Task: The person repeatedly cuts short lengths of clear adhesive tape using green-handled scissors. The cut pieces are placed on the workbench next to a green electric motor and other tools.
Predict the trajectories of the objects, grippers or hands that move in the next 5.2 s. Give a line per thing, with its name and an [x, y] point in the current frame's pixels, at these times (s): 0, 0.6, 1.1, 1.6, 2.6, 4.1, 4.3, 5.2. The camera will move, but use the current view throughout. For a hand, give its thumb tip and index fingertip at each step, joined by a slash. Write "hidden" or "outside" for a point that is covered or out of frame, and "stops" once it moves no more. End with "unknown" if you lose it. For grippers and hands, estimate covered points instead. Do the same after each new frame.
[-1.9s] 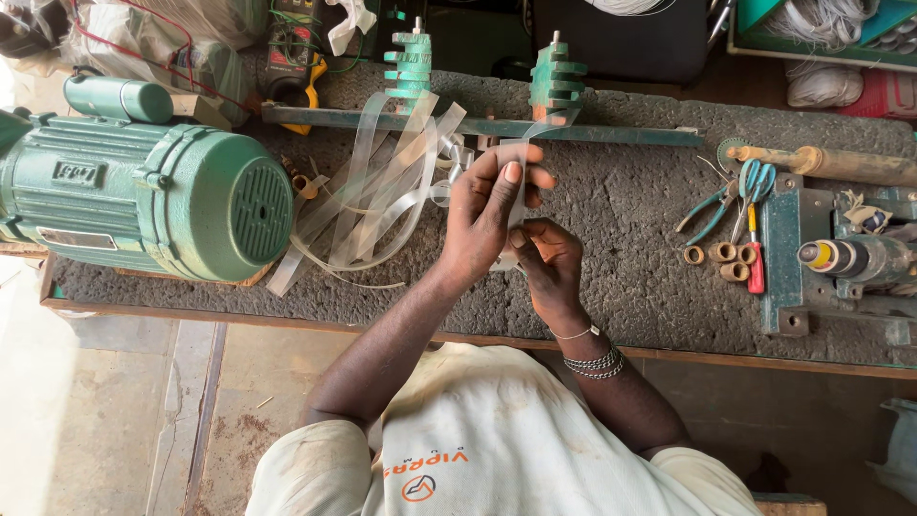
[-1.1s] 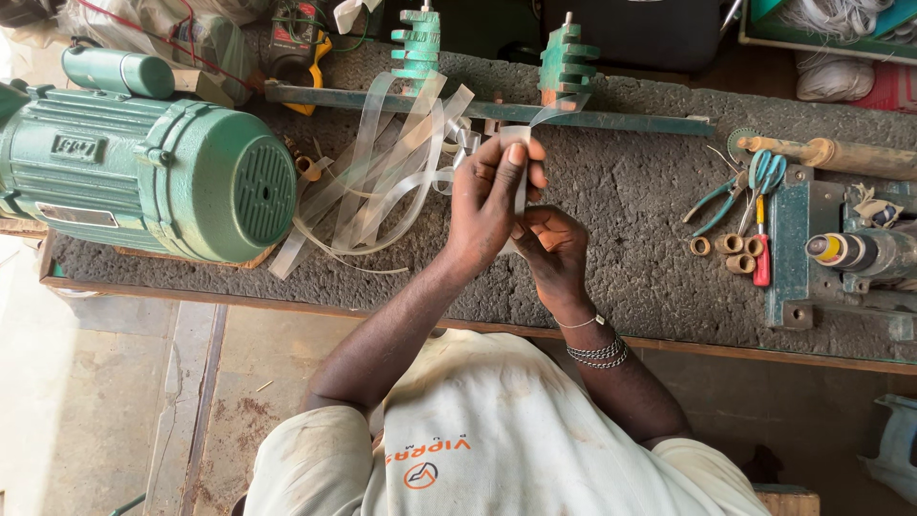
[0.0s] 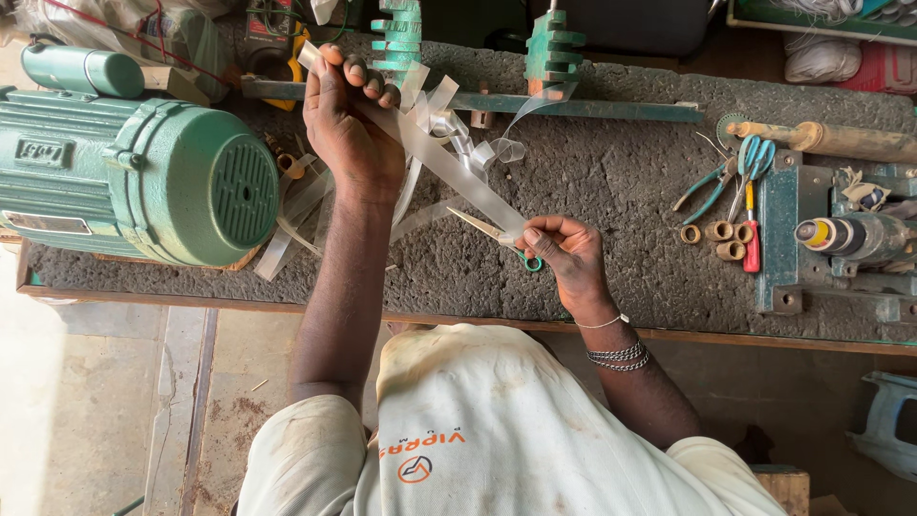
green-handled scissors: [500, 236] [500, 236] [500, 236] [500, 236] [553, 266] [525, 235] [530, 241] [530, 241]
long curled clear tape: [477, 152] [481, 155] [489, 165] [497, 162] [478, 155] [473, 146] stops
clear tape strip: [421, 143] [409, 147] [423, 190] [397, 241] [364, 208] [380, 201] [370, 147] [524, 215]
left hand: [318, 65]/[333, 58] [292, 69]/[309, 63] [313, 97]/[307, 57] [513, 232]/[505, 250] [452, 184]/[447, 214] [392, 141]/[403, 148] [369, 111]/[352, 140] [549, 222]/[560, 207]
right hand: [531, 235]/[527, 228] [536, 234]/[531, 228] [537, 227]/[533, 221] [527, 230]/[526, 222] [563, 316]/[550, 298] [551, 267]/[546, 246] [520, 256]/[514, 234] [538, 204]/[523, 199]

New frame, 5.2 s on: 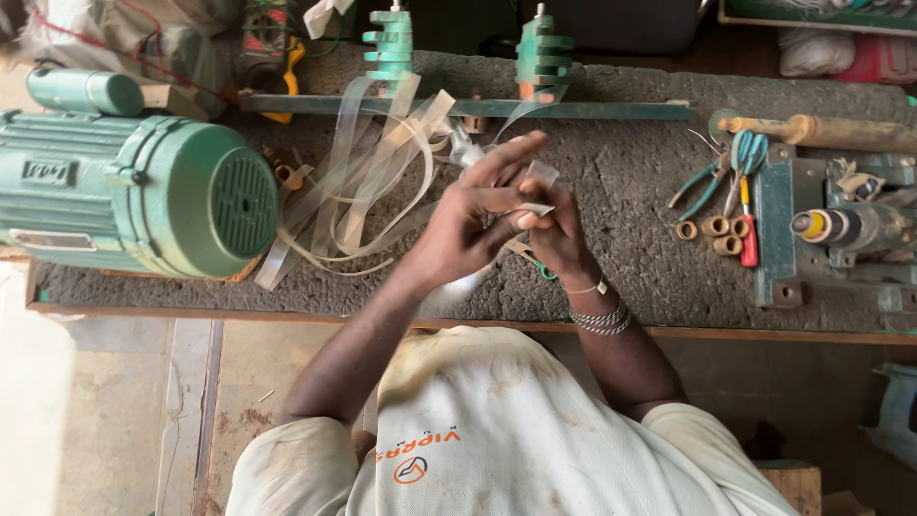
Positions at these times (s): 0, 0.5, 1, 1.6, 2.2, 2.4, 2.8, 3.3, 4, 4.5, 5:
long curled clear tape: [467, 152] [512, 178] [502, 186] [501, 183] [469, 159] [485, 166] [485, 167] [490, 162] [487, 163] [475, 160] [482, 157]
clear tape strip: [516, 218] [512, 154] [502, 172] [501, 169] [441, 155] [403, 151] [392, 154] [479, 246] [436, 236] [412, 246] [423, 260]
left hand: [540, 224]/[550, 209] [516, 160]/[498, 92] [503, 151]/[530, 150] [498, 146]/[527, 150] [363, 83]/[390, 96] [272, 69]/[285, 66] [255, 81]/[263, 77] [491, 228]/[505, 202] [456, 199]/[456, 224] [442, 177]/[437, 208] [470, 202]/[463, 224]
right hand: [530, 207]/[515, 203] [515, 216]/[537, 177] [500, 220]/[536, 180] [500, 215]/[532, 174] [505, 215]/[499, 210] [530, 231]/[525, 224] [535, 226]/[531, 220] [536, 236]/[531, 230] [548, 270]/[545, 251] [550, 304]/[549, 289] [540, 306]/[519, 284]

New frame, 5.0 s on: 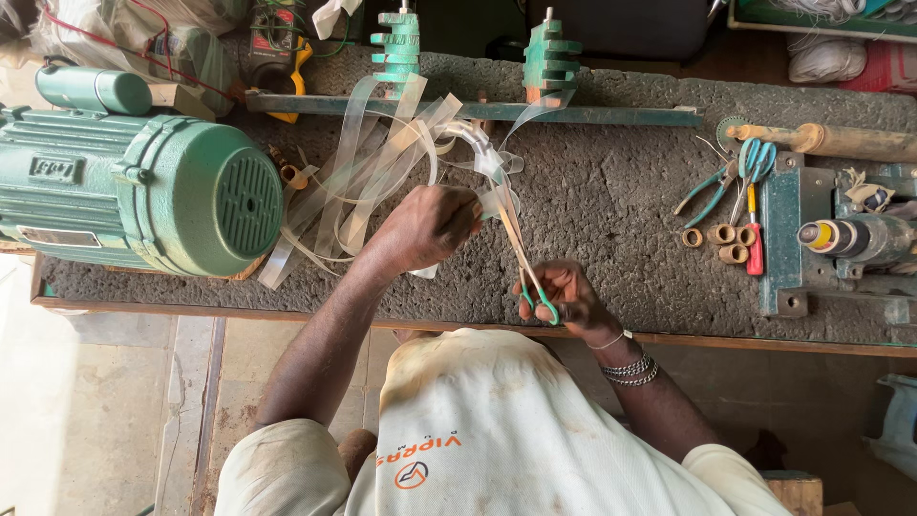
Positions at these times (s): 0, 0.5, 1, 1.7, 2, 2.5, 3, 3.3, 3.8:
long curled clear tape: [489, 162] [488, 163] [478, 156] [476, 154] [480, 147] [492, 167] [491, 157] [462, 158] [458, 141]
clear tape strip: [427, 264] [427, 267] [405, 243] [302, 125] [469, 296] [473, 151] [471, 93] [511, 151] [494, 156]
clear tape strip: hidden hidden [412, 253] [358, 162] stops
left hand: [476, 206]/[468, 228] [480, 212]/[469, 231] [404, 163]/[415, 167] [297, 143]/[303, 145] [482, 301]/[499, 301] [486, 148]/[506, 138] [473, 131]/[483, 92] [512, 170]/[531, 156] [490, 157]/[514, 154]
right hand: [544, 313]/[523, 289] [539, 314]/[521, 292] [549, 267]/[545, 255] [469, 185]/[472, 178] [572, 166]/[563, 127] [532, 273]/[535, 176] [541, 240]/[535, 202] [512, 201]/[494, 191] [498, 206]/[486, 208]

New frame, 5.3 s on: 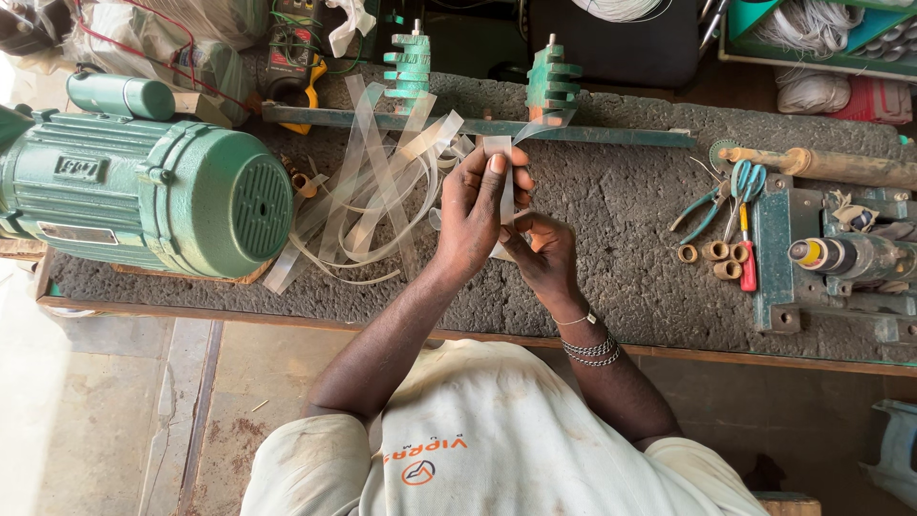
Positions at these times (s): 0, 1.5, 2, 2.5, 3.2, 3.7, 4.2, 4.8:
green-handled scissors: [518, 255] [518, 255] [518, 255] [518, 255] [518, 255] [518, 255] [520, 255] [523, 275]
long curled clear tape: [458, 155] [492, 173] [492, 175] [488, 169] [494, 172] [503, 177] [488, 179] [481, 174]
clear tape strip: [503, 179] [415, 167] [409, 170] [396, 172] [389, 237] [387, 251] [389, 226] [371, 218]
left hand: [500, 158]/[525, 160] [303, 101]/[312, 93] [283, 104]/[293, 98] [270, 117]/[276, 108] [515, 235]/[511, 227] [508, 226]/[504, 246] [471, 197]/[468, 223] [464, 175]/[460, 204]
right hand: [499, 234]/[499, 234] [539, 241]/[535, 235] [548, 233]/[541, 229] [542, 226]/[535, 225] [531, 232]/[525, 227] [551, 213]/[553, 198] [555, 275]/[549, 261] [553, 307]/[548, 297]

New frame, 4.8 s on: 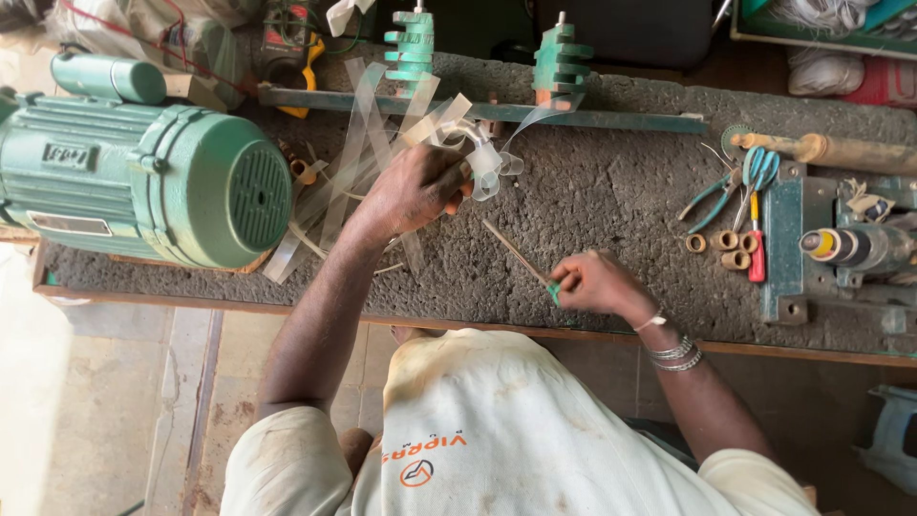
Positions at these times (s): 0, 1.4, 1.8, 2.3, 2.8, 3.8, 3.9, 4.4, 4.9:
green-handled scissors: [529, 267] [540, 256] [539, 249] [527, 254] stops
long curled clear tape: [486, 162] [490, 160] [487, 158] [471, 163] [506, 206] [514, 196] [513, 200] [517, 203] [512, 209]
clear tape strip: [372, 208] [382, 218] [363, 186] [346, 113] [494, 172] [513, 158] [512, 164] [519, 170] [515, 175]
clear tape strip: hidden hidden [362, 290] [335, 286] stops
left hand: [469, 164]/[464, 193] [481, 198]/[480, 219] [381, 116]/[372, 122] [329, 112]/[336, 113] [493, 177]/[513, 164] [514, 157]/[538, 147] [514, 156]/[538, 147] [519, 156]/[545, 160] [514, 158]/[539, 160]
right hand: [557, 297]/[552, 287] [536, 304]/[534, 288] [567, 264]/[558, 251] [460, 184]/[459, 147] [578, 236]/[556, 160] [511, 212]/[506, 215] [513, 217]/[506, 219] [511, 221]/[507, 223] [501, 232]/[503, 227]

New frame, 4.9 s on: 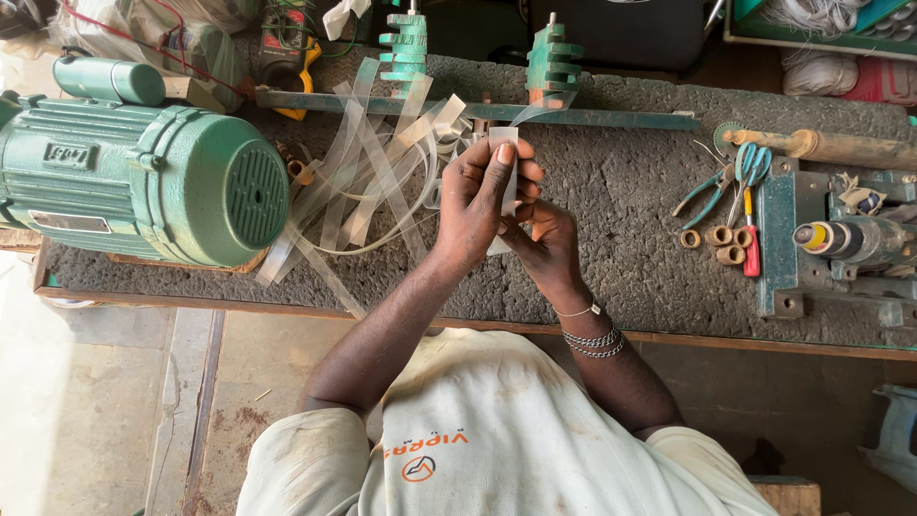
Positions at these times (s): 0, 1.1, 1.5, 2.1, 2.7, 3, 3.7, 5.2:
green-handled scissors: [511, 231] [511, 231] [511, 231] [511, 231] [511, 231] [511, 231] [540, 256] [521, 245]
long curled clear tape: [504, 201] [480, 165] [490, 162] [490, 157] [484, 157] [504, 151] [476, 159] [474, 156]
clear tape strip: [507, 169] [446, 151] [418, 146] [412, 146] [386, 230] [389, 234] [377, 218] [393, 203]
left hand: [506, 151]/[530, 154] [367, 80]/[381, 78] [308, 67]/[314, 57] [288, 70]/[300, 65] [512, 240]/[505, 245] [498, 223]/[496, 237] [462, 195]/[460, 219] [447, 185]/[455, 194]
right hand: [495, 226]/[497, 221] [520, 222]/[516, 220] [539, 234]/[535, 229] [542, 224]/[539, 219] [527, 234]/[523, 225] [551, 221]/[554, 217] [568, 298]/[563, 289] [542, 284]/[543, 267]

